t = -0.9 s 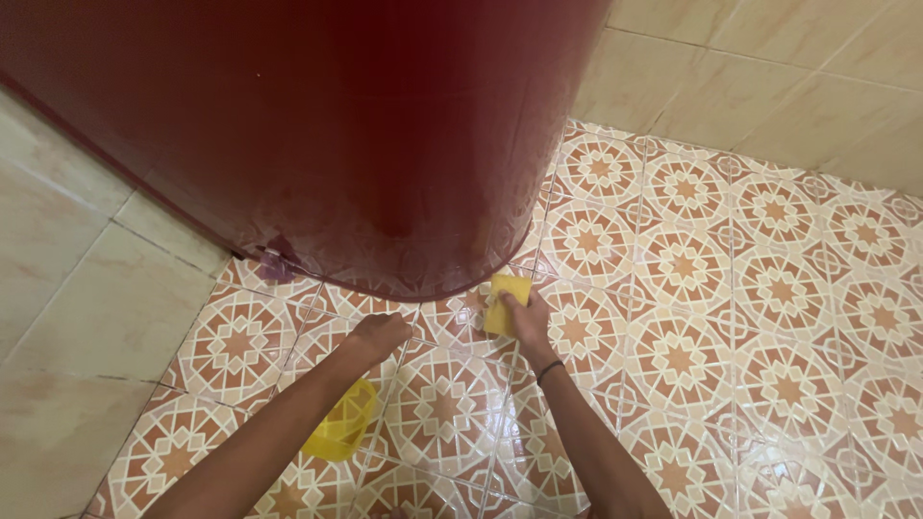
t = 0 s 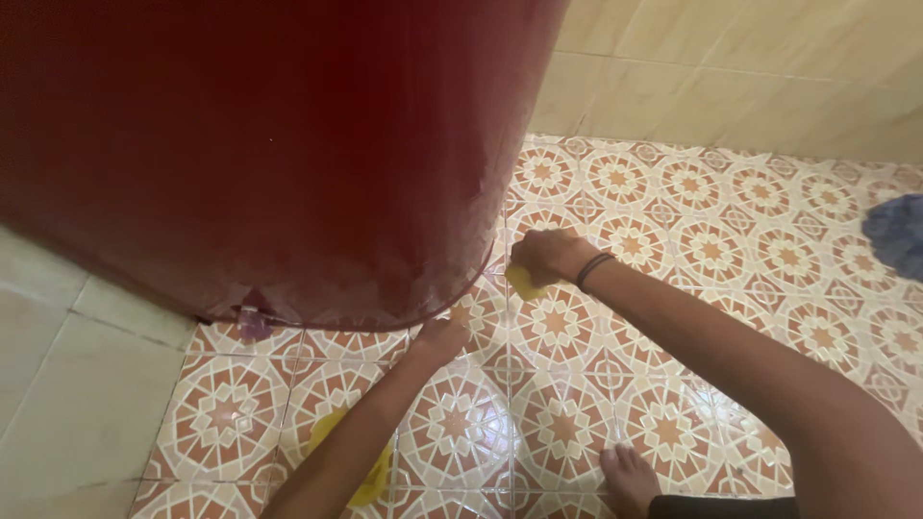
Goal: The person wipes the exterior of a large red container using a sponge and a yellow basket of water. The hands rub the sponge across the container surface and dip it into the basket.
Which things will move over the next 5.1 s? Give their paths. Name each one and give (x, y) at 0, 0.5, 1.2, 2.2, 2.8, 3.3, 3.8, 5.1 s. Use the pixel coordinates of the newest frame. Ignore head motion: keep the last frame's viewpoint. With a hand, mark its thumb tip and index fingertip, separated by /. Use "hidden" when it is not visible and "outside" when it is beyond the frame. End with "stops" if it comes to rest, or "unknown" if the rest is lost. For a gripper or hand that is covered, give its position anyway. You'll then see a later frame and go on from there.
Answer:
yellow sponge with green scouring side: (525, 278) (515, 280) (515, 270) (555, 228) (545, 229) (546, 237) (539, 237) (540, 225)
left hand: (454, 338)/(455, 338) (428, 313)/(414, 298) (442, 336)/(439, 334) (566, 293)/(573, 284) (592, 298)/(601, 286) (630, 270)/(630, 270) (631, 271)/(630, 268) (629, 287)/(626, 282)
right hand: (530, 282)/(523, 270) (524, 284)/(518, 271) (516, 285)/(507, 278) (550, 248)/(533, 221) (551, 244)/(541, 215) (553, 243)/(540, 222) (542, 229)/(533, 224) (538, 235)/(542, 226)

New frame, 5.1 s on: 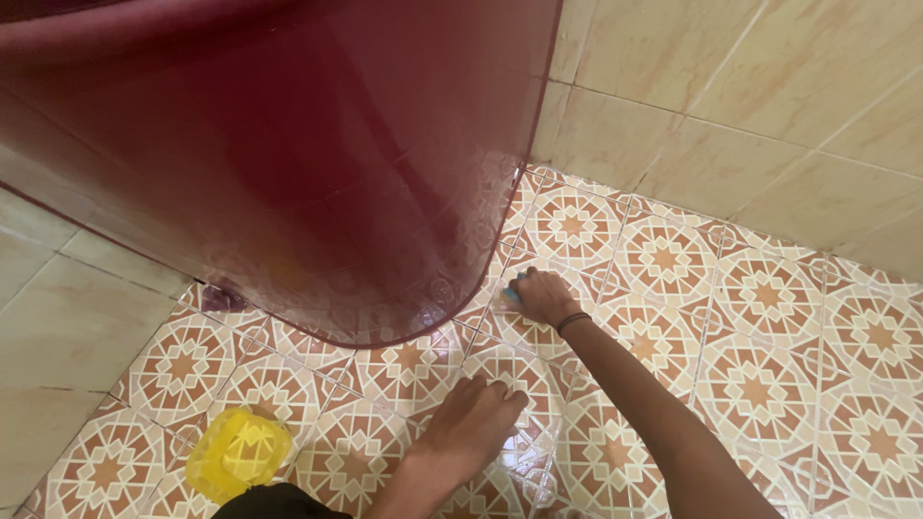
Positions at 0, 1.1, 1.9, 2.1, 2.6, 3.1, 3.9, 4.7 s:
yellow sponge with green scouring side: (515, 293) (530, 272) (522, 271) (522, 270) (522, 277) (521, 269) (498, 220) (368, 99)
left hand: (503, 422)/(508, 413) (505, 426)/(508, 414) (506, 427)/(509, 415) (506, 429)/(509, 415) (506, 430)/(509, 415) (496, 420)/(511, 411) (495, 408)/(517, 388) (478, 375)/(488, 357)
right hand: (507, 303)/(518, 294) (520, 282)/(519, 271) (498, 274)/(519, 286) (498, 275)/(519, 286) (502, 287)/(519, 285) (532, 296)/(509, 267) (503, 234)/(492, 205) (349, 104)/(412, 50)

